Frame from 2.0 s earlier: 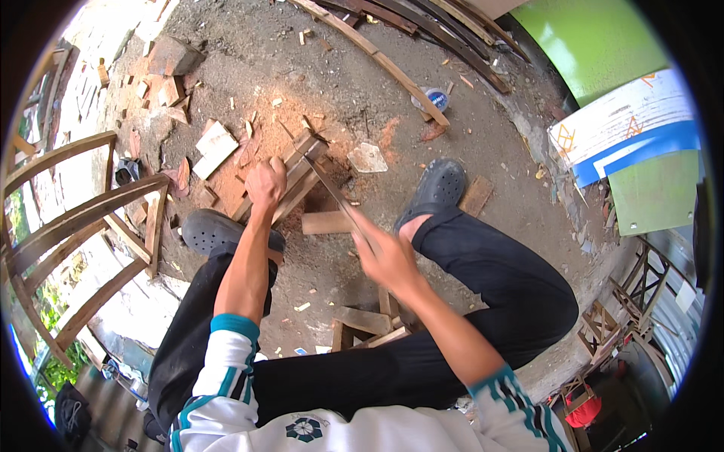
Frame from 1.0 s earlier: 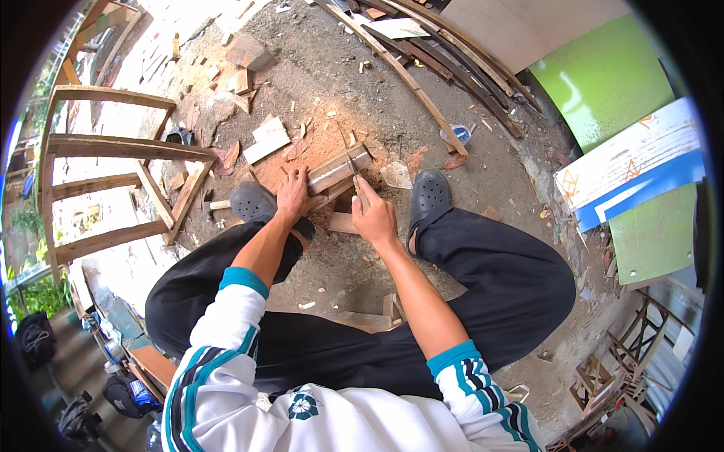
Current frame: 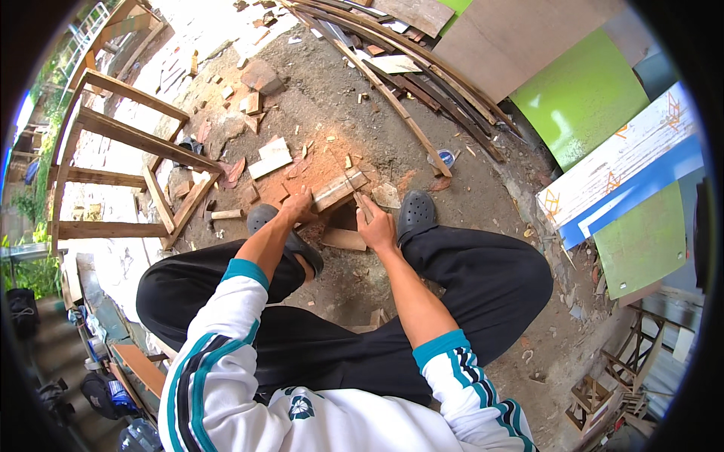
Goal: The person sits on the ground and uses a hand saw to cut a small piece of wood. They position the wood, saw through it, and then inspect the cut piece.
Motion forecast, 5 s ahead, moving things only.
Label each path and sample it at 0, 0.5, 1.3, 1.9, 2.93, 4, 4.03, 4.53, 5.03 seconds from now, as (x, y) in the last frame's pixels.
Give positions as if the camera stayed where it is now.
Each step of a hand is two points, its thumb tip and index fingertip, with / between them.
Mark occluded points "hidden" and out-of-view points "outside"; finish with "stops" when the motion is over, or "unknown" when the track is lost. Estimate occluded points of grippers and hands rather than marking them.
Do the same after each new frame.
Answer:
hand saw with wooden handle: (355, 192) (355, 190) (356, 182) (356, 185) (373, 217) (370, 213) (370, 214) (365, 202) (370, 211)
left hand: (319, 219)/(307, 190) (339, 180)/(333, 184) (336, 180)/(330, 189) (335, 180)/(331, 189) (341, 181)/(331, 187) (336, 179)/(325, 185) stops
right hand: (361, 210)/(366, 197) (361, 215)/(365, 197) (364, 225)/(369, 209) (363, 218)/(367, 202) (387, 262)/(390, 241) (386, 248)/(388, 232) (386, 250)/(388, 232) (381, 234)/(382, 217) (389, 255)/(391, 237)

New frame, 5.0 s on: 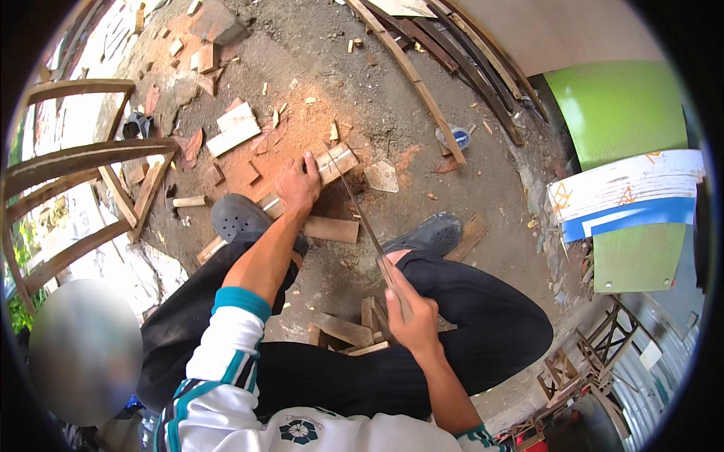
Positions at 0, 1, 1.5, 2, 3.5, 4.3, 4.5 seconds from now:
hand saw with wooden handle: (366, 226) (375, 234) (380, 237) (403, 251) (414, 264) (267, 305) (257, 308)
wooden beam with white stripe: (278, 201) (279, 199) (281, 197) (279, 194) (271, 201) (251, 332) (256, 329)
left hand: (309, 150)/(303, 157) (309, 155)/(302, 164) (308, 155)/(300, 163) (307, 151)/(299, 157) (303, 201)/(276, 164) (286, 358)/(276, 301) (295, 345)/(277, 301)
right hand: (391, 288)/(393, 264) (390, 289)/(393, 263) (388, 285)/(392, 258) (411, 293)/(416, 271) (394, 331)/(396, 279) (272, 378)/(269, 291) (266, 368)/(259, 309)

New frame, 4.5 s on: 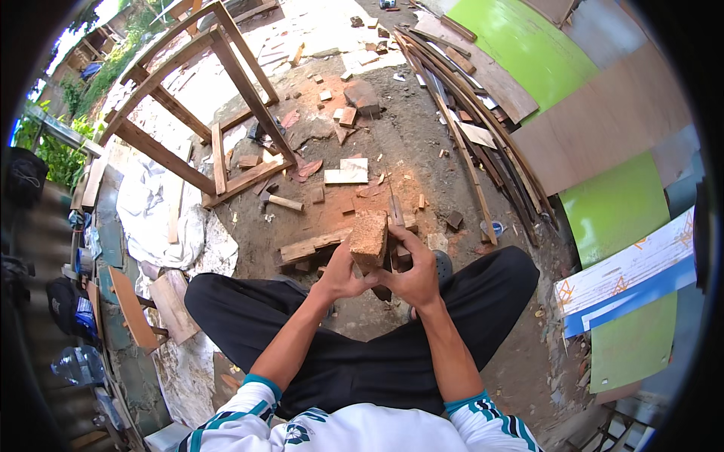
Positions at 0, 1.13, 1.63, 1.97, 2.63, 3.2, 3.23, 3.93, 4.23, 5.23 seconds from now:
hand saw with wooden handle: (398, 215) (456, 173) (506, 222) (456, 216) (423, 208) (441, 200) (439, 200) (413, 201) (427, 197) (436, 136)
wooden beam with white stripe: (370, 246) (395, 225) (300, 205) (298, 202) (336, 179) (343, 143) (341, 144) (338, 155) (364, 146) (382, 204)
left hand: (384, 276)/(385, 243) (350, 220)/(364, 217) (285, 208)/(285, 202) (312, 216)/(306, 203) (335, 204)/(336, 191) (335, 95)/(346, 105) (334, 91)/(346, 102) (323, 120)/(357, 136) (337, 142)/(352, 157) (342, 196)/(346, 209)
right hand: (365, 272)/(389, 225) (508, 252)/(484, 210) (493, 221)/(493, 226) (434, 234)/(445, 235) (401, 246)/(413, 239) (427, 216)/(433, 222) (425, 215)/(432, 221) (404, 222)/(407, 221) (421, 223)/(422, 220) (447, 203)/(474, 174)

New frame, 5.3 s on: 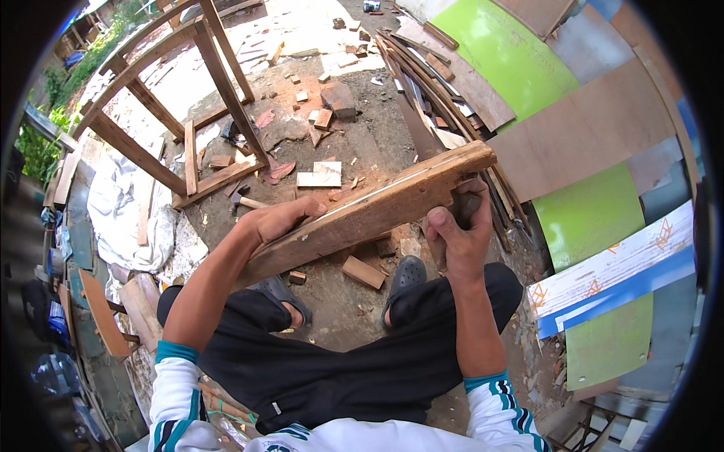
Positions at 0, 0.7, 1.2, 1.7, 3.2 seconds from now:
hand saw with wooden handle: (425, 145) (430, 149) (424, 151) (436, 207) (493, 203)
wooden beam with white stripe: (362, 214) (375, 225) (373, 228) (343, 203) (340, 236)
left hand: (321, 205)/(323, 226) (324, 229)/(331, 213) (326, 239)/(322, 210) (322, 232)/(314, 180) (342, 245)/(342, 220)
right hand: (428, 211)/(457, 187) (433, 239)/(453, 195) (439, 242)/(447, 194) (435, 210)/(454, 183) (493, 233)/(505, 219)

